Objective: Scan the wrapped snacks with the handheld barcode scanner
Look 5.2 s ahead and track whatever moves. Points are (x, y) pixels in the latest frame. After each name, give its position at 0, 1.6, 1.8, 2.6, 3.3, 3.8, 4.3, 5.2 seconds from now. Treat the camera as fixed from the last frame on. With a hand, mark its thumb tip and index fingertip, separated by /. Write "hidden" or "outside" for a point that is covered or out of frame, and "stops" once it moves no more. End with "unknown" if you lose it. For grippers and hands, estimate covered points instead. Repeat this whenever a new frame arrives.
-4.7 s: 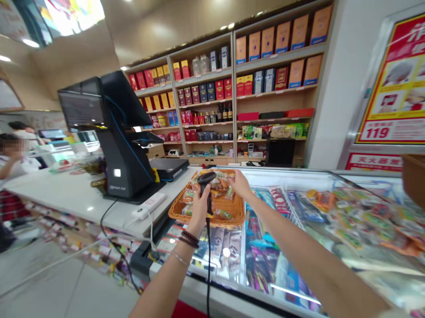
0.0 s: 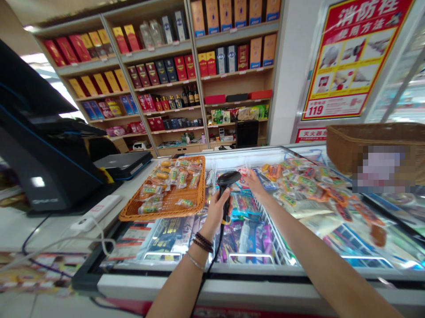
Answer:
black handheld barcode scanner: (226, 185) (246, 175) (255, 170) (152, 183) (167, 183) (225, 178) (228, 183) (232, 181)
clear-wrapped snack with green label: hidden hidden hidden (183, 174) (194, 176) (246, 165) (247, 168) (251, 166)
left hand: (233, 188)/(230, 195) (256, 174)/(249, 186) (264, 167)/(257, 180) (156, 178)/(159, 192) (174, 178)/(173, 190) (233, 178)/(229, 189) (235, 184)/(233, 193) (240, 184)/(237, 192)

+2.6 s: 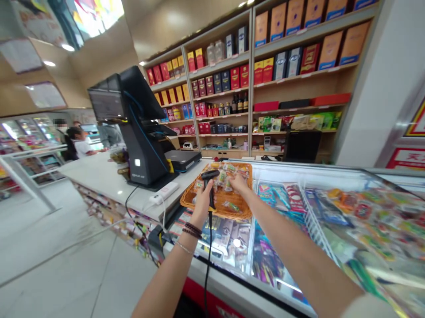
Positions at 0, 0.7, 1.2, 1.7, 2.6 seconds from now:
black handheld barcode scanner: (209, 180) (221, 183) (284, 192) (285, 198) (292, 198)
clear-wrapped snack with green label: (230, 178) (241, 181) (308, 183) (308, 186) (314, 185)
left hand: (215, 176)/(212, 189) (229, 180)/(224, 191) (297, 195)/(285, 206) (297, 202)/(288, 211) (304, 203)/(294, 211)
right hand: (224, 177)/(227, 173) (236, 182)/(243, 177) (302, 177)/(306, 178) (307, 181)/(311, 183) (312, 179)/(316, 182)

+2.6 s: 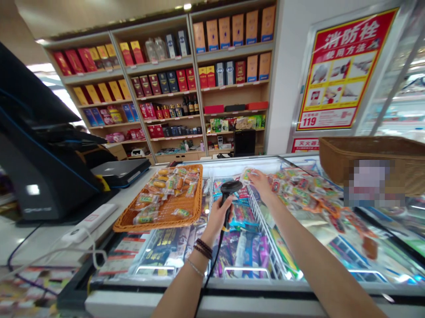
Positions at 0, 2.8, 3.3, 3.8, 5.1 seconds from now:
black handheld barcode scanner: (228, 192) (224, 196) (224, 196) (225, 196) (221, 175)
clear-wrapped snack with green label: (247, 176) hidden hidden (242, 188) hidden
left hand: (235, 195)/(233, 202) (232, 197)/(228, 207) (231, 199)/(227, 209) (231, 200)/(228, 209) (230, 175)/(225, 186)

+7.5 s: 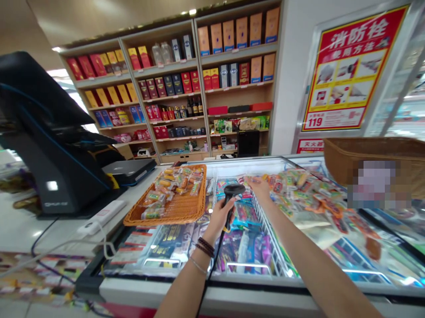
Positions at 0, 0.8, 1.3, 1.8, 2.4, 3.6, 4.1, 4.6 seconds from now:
black handheld barcode scanner: (232, 194) (235, 197) (233, 197) (238, 184) (240, 181) (164, 188) (212, 184) (221, 192)
clear-wrapped orange snack: hidden (251, 185) (256, 182) (280, 169) (319, 172) hidden hidden hidden
clear-wrapped snack with green label: hidden hidden hidden hidden hidden (193, 182) (234, 184) (240, 185)
left hand: (237, 196)/(235, 204) (239, 201)/(237, 208) (238, 201)/(238, 206) (246, 185)/(240, 194) (250, 180)/(244, 190) (172, 183)/(169, 197) (218, 185)/(215, 195) (228, 195)/(224, 204)

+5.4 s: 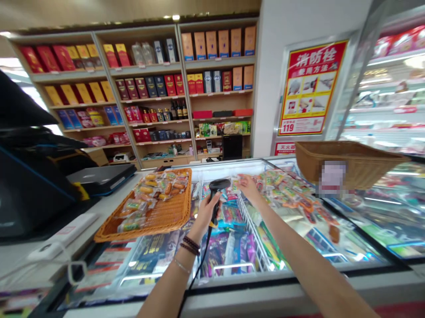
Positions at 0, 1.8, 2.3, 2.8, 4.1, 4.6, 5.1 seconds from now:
black handheld barcode scanner: (217, 189) (137, 196) (207, 190) (213, 198) (216, 190) (183, 180) (139, 197)
small clear-wrapped snack: hidden (168, 195) (225, 186) (228, 185) (244, 184) hidden hidden
left hand: (223, 191)/(220, 199) (143, 190)/(146, 205) (213, 192)/(209, 202) (218, 199)/(216, 208) (222, 190)/(219, 200) (189, 177)/(188, 189) (143, 191)/(147, 207)
right hand: (232, 180)/(236, 176) (162, 197)/(164, 195) (222, 179)/(223, 183) (227, 180)/(226, 181) (238, 184)/(239, 181) (214, 175)/(211, 168) (180, 191)/(176, 187)

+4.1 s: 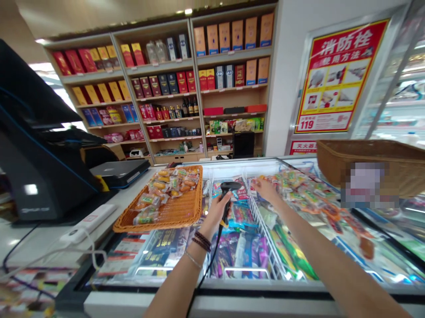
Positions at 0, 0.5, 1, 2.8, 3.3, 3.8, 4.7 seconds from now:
black handheld barcode scanner: (228, 190) (194, 178) (152, 192) (220, 198) (221, 199) (221, 198) (150, 190)
small clear-wrapped snack: hidden hidden (184, 188) (234, 185) (237, 185) (244, 180) hidden
left hand: (235, 190)/(230, 200) (201, 175)/(199, 187) (156, 187)/(159, 202) (225, 201)/(223, 209) (226, 203)/(223, 211) (225, 203)/(222, 211) (155, 187)/(156, 199)
right hand: (250, 183)/(251, 181) (225, 174)/(222, 166) (190, 188)/(187, 184) (229, 180)/(231, 186) (233, 181)/(234, 185) (241, 177)/(242, 181) unknown

